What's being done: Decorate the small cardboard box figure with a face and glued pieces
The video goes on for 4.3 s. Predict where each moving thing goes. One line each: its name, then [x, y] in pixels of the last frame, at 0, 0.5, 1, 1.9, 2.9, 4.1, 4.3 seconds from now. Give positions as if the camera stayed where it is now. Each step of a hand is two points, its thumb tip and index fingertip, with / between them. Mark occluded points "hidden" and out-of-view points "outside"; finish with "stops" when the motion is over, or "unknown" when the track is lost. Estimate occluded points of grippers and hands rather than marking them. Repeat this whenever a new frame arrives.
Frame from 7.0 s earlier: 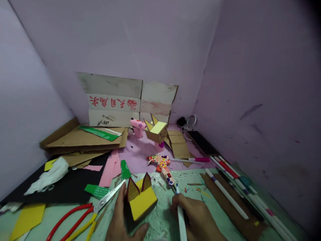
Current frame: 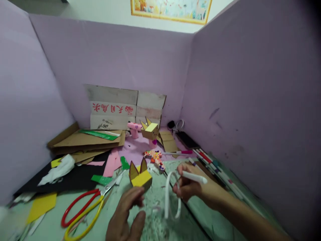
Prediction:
white marker with blue tip: [193, 177] [197, 197] [188, 215] [187, 231] [179, 231] [181, 239] outside
thin white tape roll: [173, 195] [160, 230] [153, 220] [151, 222] [146, 211] [150, 215] [150, 215]
left hand: [141, 213]/[142, 192] [150, 221]/outside [153, 219]/[152, 236] [152, 222]/[152, 238] [150, 224]/outside [151, 230]/outside [151, 233]/outside
right hand: [177, 189]/[180, 173] [169, 198]/[179, 189] [161, 214]/[173, 201] [162, 215]/[172, 214] [159, 223]/[165, 214] [162, 228]/[170, 227] [160, 231]/[172, 240]

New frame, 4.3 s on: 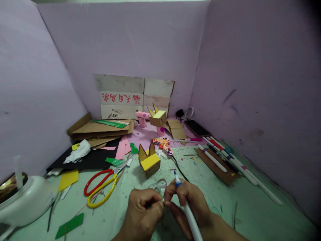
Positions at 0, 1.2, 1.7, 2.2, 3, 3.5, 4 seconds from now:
white marker with blue tip: [189, 212] hidden hidden hidden [185, 177] [217, 150] [187, 162]
thin white tape roll: [159, 189] [192, 111] [189, 110] [188, 113] stops
left hand: [160, 202]/[160, 215] [197, 115]/[193, 113] [193, 111]/[190, 110] [210, 140]/[215, 139] [164, 185]/[162, 185] outside [188, 204]/[193, 205]

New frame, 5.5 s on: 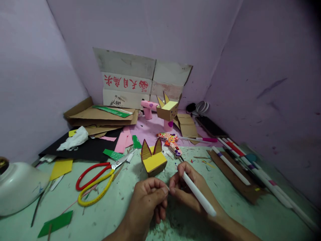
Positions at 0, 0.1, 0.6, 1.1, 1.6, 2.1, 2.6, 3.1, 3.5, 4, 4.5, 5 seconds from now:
white marker with blue tip: [197, 191] [198, 193] [196, 204] [194, 206] [192, 208] [194, 206] [199, 194] [200, 194] [200, 192] [197, 202] [195, 204] [196, 208]
small piece of white tape: [169, 189] [169, 190] [169, 190] [169, 192] [167, 191] [167, 189] [168, 190] [167, 190] [167, 192] [168, 197] [170, 192] [169, 192]
left hand: [170, 187]/[166, 194] [171, 188]/[166, 194] [170, 193]/[174, 194] [171, 193]/[169, 198] [169, 192]/[171, 197] [166, 188]/[166, 195] [171, 192]/[168, 201] [165, 192]/[172, 198] [169, 194]/[168, 204] [166, 196]/[167, 204] [170, 192]/[170, 198] [170, 192]/[170, 201]
right hand: [166, 194]/[180, 179] [165, 194]/[181, 179] [169, 191]/[181, 186] [173, 191]/[182, 192] [173, 193]/[181, 195] [175, 189]/[183, 190] [168, 187]/[183, 179] [167, 192]/[184, 180] [172, 189]/[185, 178] [170, 200]/[180, 185] [175, 188]/[186, 187] [174, 191]/[184, 191]

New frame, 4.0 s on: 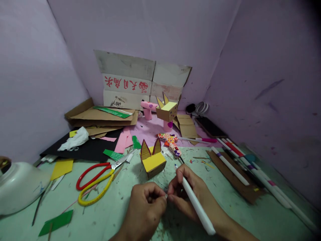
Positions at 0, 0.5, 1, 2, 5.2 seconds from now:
white marker with blue tip: [196, 202] [194, 204] [195, 208] [192, 209] [212, 180]
left hand: [165, 195]/[166, 203] [169, 192]/[168, 198] [169, 192]/[169, 200] [165, 193]/[168, 204] [171, 183]/[166, 190]
right hand: [169, 200]/[179, 185] [173, 188]/[185, 187] [173, 191]/[182, 191] [171, 192]/[181, 194] [187, 176]/[195, 168]

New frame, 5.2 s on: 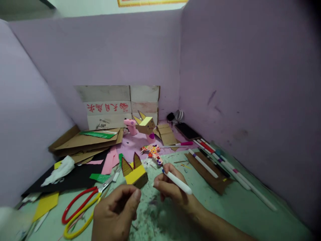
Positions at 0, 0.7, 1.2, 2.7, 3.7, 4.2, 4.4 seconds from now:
white marker with blue tip: [177, 181] [165, 211] [169, 203] [187, 179] [187, 181] [176, 180] [176, 184]
white marker cap: [116, 176] [116, 176] [116, 176] hidden [122, 179] [138, 197] [145, 200]
left hand: [138, 191]/[137, 199] [140, 211]/[142, 219] [139, 207]/[138, 213] [123, 177]/[121, 177] [118, 183]/[120, 184] [136, 199]/[136, 202] [140, 203]/[142, 207]
right hand: [155, 183]/[166, 174] [150, 211]/[161, 222] [158, 189]/[158, 189] [165, 168]/[163, 172] [165, 170]/[162, 173] [165, 171]/[164, 182] [162, 176]/[165, 189]

